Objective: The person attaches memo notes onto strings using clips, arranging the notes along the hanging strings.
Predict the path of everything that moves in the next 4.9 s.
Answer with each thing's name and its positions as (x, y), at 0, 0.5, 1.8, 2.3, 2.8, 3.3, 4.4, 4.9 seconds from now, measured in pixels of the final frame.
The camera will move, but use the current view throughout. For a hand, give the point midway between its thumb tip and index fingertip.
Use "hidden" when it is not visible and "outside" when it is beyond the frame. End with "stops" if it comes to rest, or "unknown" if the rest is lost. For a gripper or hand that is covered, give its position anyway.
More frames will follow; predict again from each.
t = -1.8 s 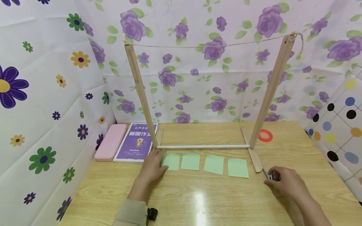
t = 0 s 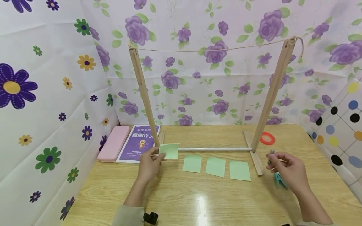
green memo note: (169, 151) (166, 141) (160, 113) (157, 101) (156, 92) (155, 84) (151, 69) (148, 68)
grey clothespin clip: (271, 158) (261, 146) (221, 102) (206, 84) (189, 60) (171, 41) (149, 49) (149, 51)
left hand: (163, 151) (159, 143) (150, 118) (147, 107) (146, 98) (144, 91) (139, 78) (137, 77)
right hand: (264, 156) (257, 141) (218, 99) (204, 78) (187, 51) (164, 31) (139, 40) (140, 43)

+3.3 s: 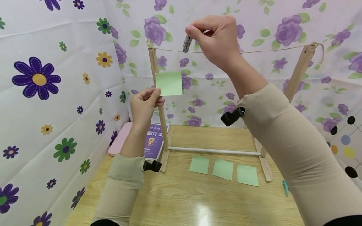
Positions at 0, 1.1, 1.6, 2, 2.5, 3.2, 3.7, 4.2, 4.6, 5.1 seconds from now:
green memo note: (169, 83) (167, 69) (164, 68) (165, 68) (166, 70) (162, 73) stops
grey clothespin clip: (188, 42) (166, 49) (167, 51) (165, 51) (167, 54) stops
left hand: (159, 90) (155, 77) (153, 76) (153, 75) (154, 77) (154, 81) (143, 97) (157, 128) (170, 143) (189, 156)
right hand: (185, 32) (159, 40) (159, 43) (158, 47) (163, 36) (188, 50) (219, 98) (237, 127) (249, 141) (262, 154)

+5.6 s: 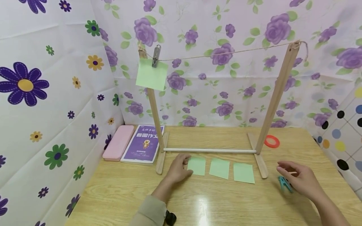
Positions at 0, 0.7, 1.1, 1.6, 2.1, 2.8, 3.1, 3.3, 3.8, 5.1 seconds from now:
green memo note: (197, 166) (196, 168) (196, 168) (195, 169) (196, 168) (196, 168) (196, 162) (191, 151) (189, 127) (185, 91)
turquoise clothespin clip: (284, 184) (282, 182) (279, 182) (279, 179) (279, 167) (266, 153) (259, 147) (256, 144) (245, 125) (209, 61)
left hand: (190, 163) (189, 164) (188, 164) (187, 164) (187, 165) (185, 168) (188, 160) (184, 150) (181, 130) (175, 100)
right hand: (273, 163) (273, 182) (274, 183) (276, 180) (277, 165) (264, 150) (258, 144) (254, 140) (243, 123) (211, 56)

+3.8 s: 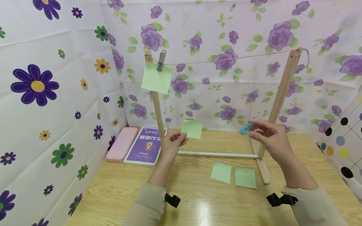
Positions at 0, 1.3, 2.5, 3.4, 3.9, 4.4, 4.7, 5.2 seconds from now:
green memo note: (192, 129) (188, 94) (189, 82) stops
turquoise clothespin clip: (247, 129) (213, 66) (189, 63) stops
left hand: (183, 133) (178, 103) (178, 92) (176, 90) (175, 90) (176, 92) stops
right hand: (245, 127) (214, 61) (182, 57) (182, 59) (183, 60) (189, 54) (201, 75) (219, 103)

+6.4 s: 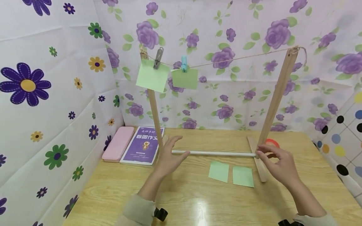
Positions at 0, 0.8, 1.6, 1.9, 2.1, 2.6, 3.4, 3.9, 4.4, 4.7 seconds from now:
grey clothespin clip: (284, 187) (284, 187) (284, 187) (291, 191) (292, 189) (289, 190) (291, 197) (286, 188) (278, 179) (278, 172)
left hand: (184, 143) (190, 152) (205, 161) (210, 163) (209, 164) (209, 170) (208, 173) stops
right hand: (253, 150) (269, 163) (279, 179) (283, 178) (281, 182) (277, 187) (283, 197) (282, 189) (277, 175) (278, 166)

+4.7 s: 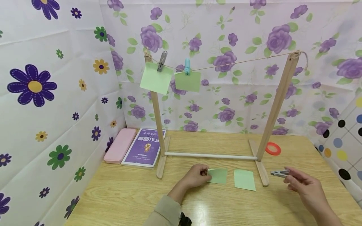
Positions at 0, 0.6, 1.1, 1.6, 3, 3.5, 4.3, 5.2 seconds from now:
green memo note: (218, 176) (218, 174) (210, 153) (209, 138) (217, 107) (220, 96) (219, 88) (219, 82)
grey clothespin clip: (280, 173) (280, 167) (278, 163) (269, 146) (251, 88) (235, 63) (224, 61) (221, 66)
left hand: (207, 175) (206, 173) (202, 154) (201, 140) (204, 113) (206, 104) (205, 99) (205, 94)
right hand: (280, 169) (279, 159) (277, 156) (270, 141) (252, 82) (235, 56) (218, 56) (214, 60)

